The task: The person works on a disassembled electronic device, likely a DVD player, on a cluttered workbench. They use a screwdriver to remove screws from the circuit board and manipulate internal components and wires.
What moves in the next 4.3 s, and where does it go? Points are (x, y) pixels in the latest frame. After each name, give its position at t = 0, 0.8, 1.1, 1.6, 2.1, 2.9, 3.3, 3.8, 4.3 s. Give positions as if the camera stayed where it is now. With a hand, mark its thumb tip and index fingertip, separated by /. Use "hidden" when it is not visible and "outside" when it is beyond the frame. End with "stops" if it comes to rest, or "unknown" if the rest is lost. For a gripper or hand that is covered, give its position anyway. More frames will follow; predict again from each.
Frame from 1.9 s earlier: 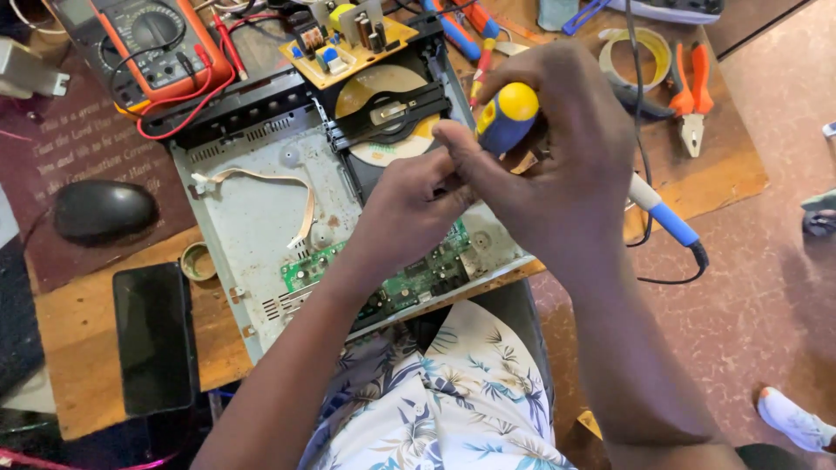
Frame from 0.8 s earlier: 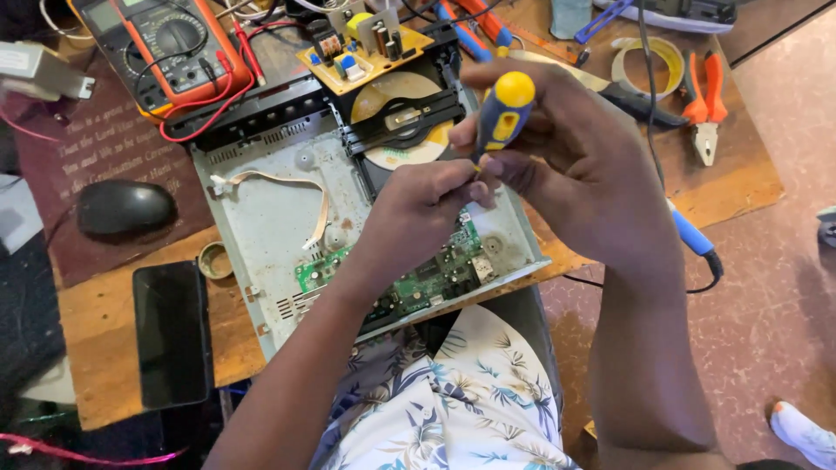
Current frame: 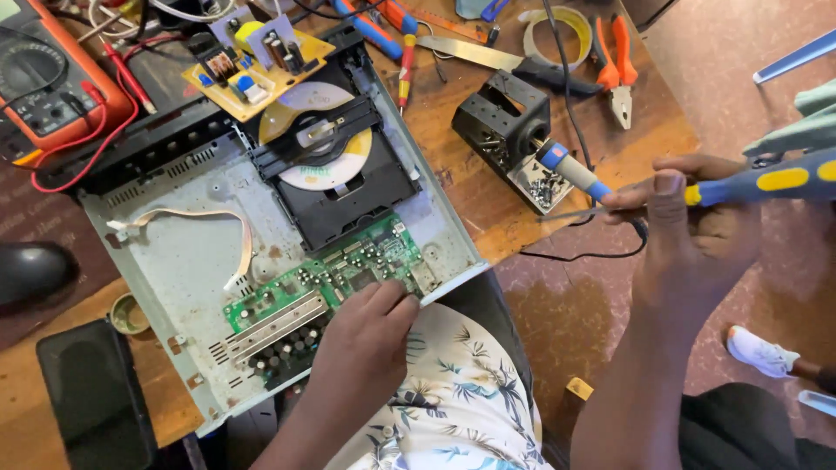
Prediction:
blue and yellow screwdriver: (738, 188) (696, 181) (693, 193) (576, 172) (523, 176) (480, 202) (455, 205) (348, 171) (222, 175)
small metal screw: hidden hidden hidden hidden hidden (317, 288) (304, 294) (259, 275) hidden
left hand: (390, 325)/(408, 321) (433, 273)/(442, 263) (445, 216)/(456, 190) (401, 242)/(419, 243) (394, 279)/(404, 269) (335, 297)/(342, 282) (310, 300)/(316, 292) (285, 280)/(278, 265) (261, 267)/(274, 229)
right hand: (666, 163)/(665, 166) (632, 153)/(639, 148) (628, 160)/(638, 146) (538, 193)/(533, 187) (514, 198)/(528, 196) (456, 216)/(437, 194) (432, 215)/(423, 198) (293, 208)/(301, 185) (195, 245)/(185, 214)

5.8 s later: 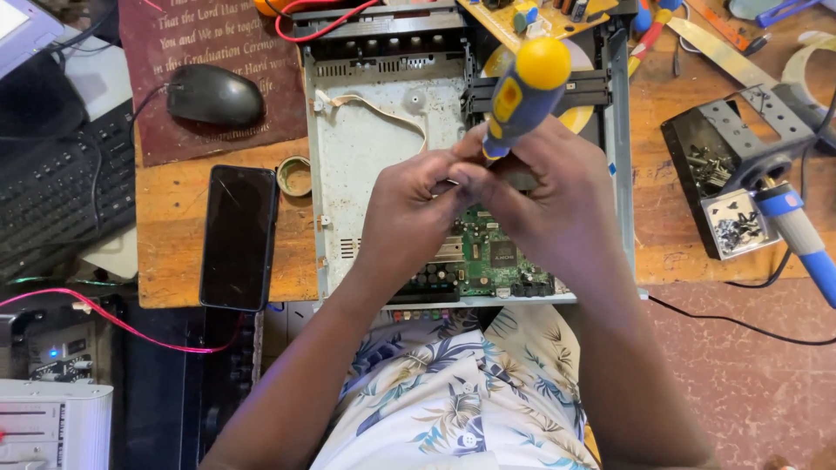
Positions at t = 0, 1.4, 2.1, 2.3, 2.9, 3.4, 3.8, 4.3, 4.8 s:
blue and yellow screwdriver: (517, 107) (520, 99) (619, 118) (654, 125) (694, 135) (676, 136) (677, 136) (696, 142) (693, 148)
left hand: (487, 179)/(489, 177) (458, 198)/(447, 204) (458, 191)/(451, 203) (455, 206)/(439, 203) (456, 196)/(454, 196) (458, 190)/(456, 201) (455, 194)/(448, 204) stops
right hand: (458, 172)/(466, 153) (477, 169)/(471, 154) (530, 165)/(519, 150) (553, 168)/(541, 154) (582, 172)/(570, 158) (568, 172)/(556, 155) (575, 172)/(561, 156) (585, 177)/(575, 157) (591, 184)/(579, 165)

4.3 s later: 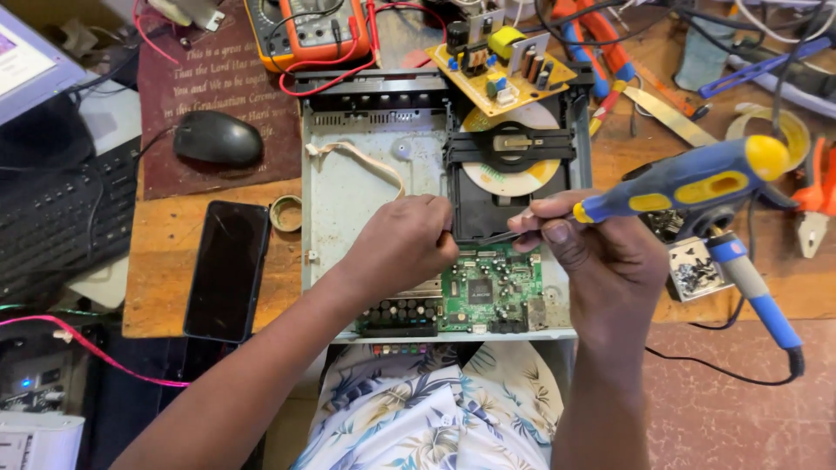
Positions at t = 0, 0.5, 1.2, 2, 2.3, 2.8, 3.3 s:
blue and yellow screwdriver: (640, 197) (639, 202) (656, 199) (660, 195) (665, 189) (652, 199) (512, 190)
left hand: (438, 235)/(432, 236) (444, 238)/(435, 241) (417, 239)/(435, 255) (453, 261)/(454, 261) (454, 264)/(452, 260) (455, 265)/(462, 258) (436, 259)/(459, 248)
right hand: (550, 224)/(541, 206) (556, 230)/(545, 213) (565, 226)/(558, 209) (589, 218)/(574, 205) (590, 216)/(576, 202) (559, 223)/(552, 207) (464, 238)/(467, 222)

